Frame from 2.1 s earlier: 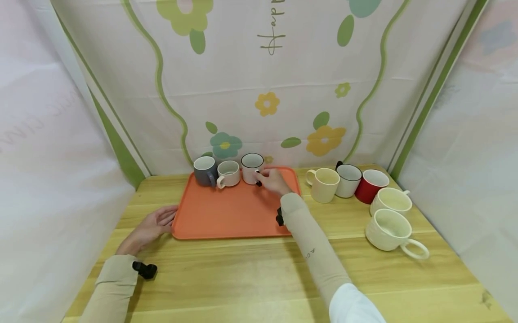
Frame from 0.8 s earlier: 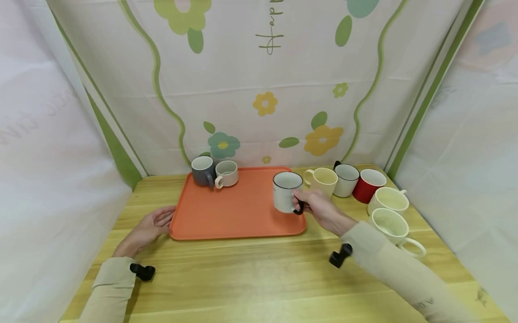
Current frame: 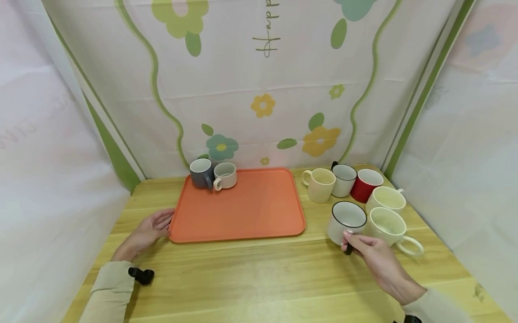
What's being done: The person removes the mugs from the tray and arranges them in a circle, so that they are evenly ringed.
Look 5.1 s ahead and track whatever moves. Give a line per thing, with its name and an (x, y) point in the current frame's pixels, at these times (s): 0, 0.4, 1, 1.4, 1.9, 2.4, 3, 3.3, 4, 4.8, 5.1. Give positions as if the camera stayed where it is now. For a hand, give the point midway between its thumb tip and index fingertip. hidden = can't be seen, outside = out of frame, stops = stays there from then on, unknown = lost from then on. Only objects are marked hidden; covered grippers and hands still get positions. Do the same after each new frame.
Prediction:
small off-white cup: (225, 175) (225, 175) (225, 175) (225, 175) (225, 175) (225, 175) (225, 175) (225, 175) (225, 174) (223, 192) (230, 200)
right hand: (343, 239) (349, 243) (349, 242) (354, 244) (337, 213) (263, 183) (229, 187) (220, 192) (213, 187) (224, 204) (230, 204)

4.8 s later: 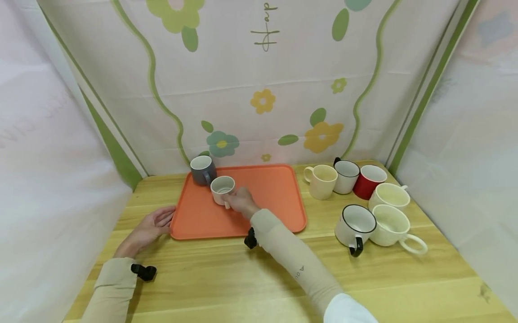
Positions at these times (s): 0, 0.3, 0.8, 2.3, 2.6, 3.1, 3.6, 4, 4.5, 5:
small off-white cup: (223, 189) (230, 198) (264, 194) (321, 205) (320, 203) (317, 203) stops
right hand: (224, 202) (229, 201) (262, 202) (313, 212) (307, 207) (297, 207) (288, 211) (242, 202) (209, 188) (199, 186)

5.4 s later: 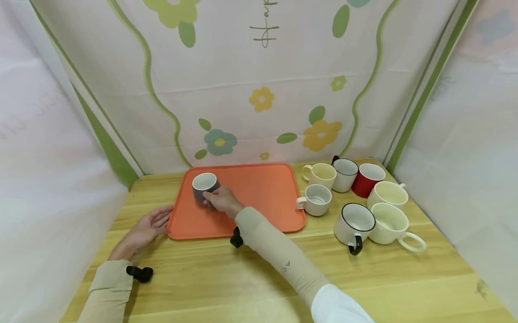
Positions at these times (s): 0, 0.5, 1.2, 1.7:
dark gray mug: (206, 188) (235, 194) (310, 208) (322, 219)
right hand: (202, 200) (237, 198) (309, 223) (319, 233)

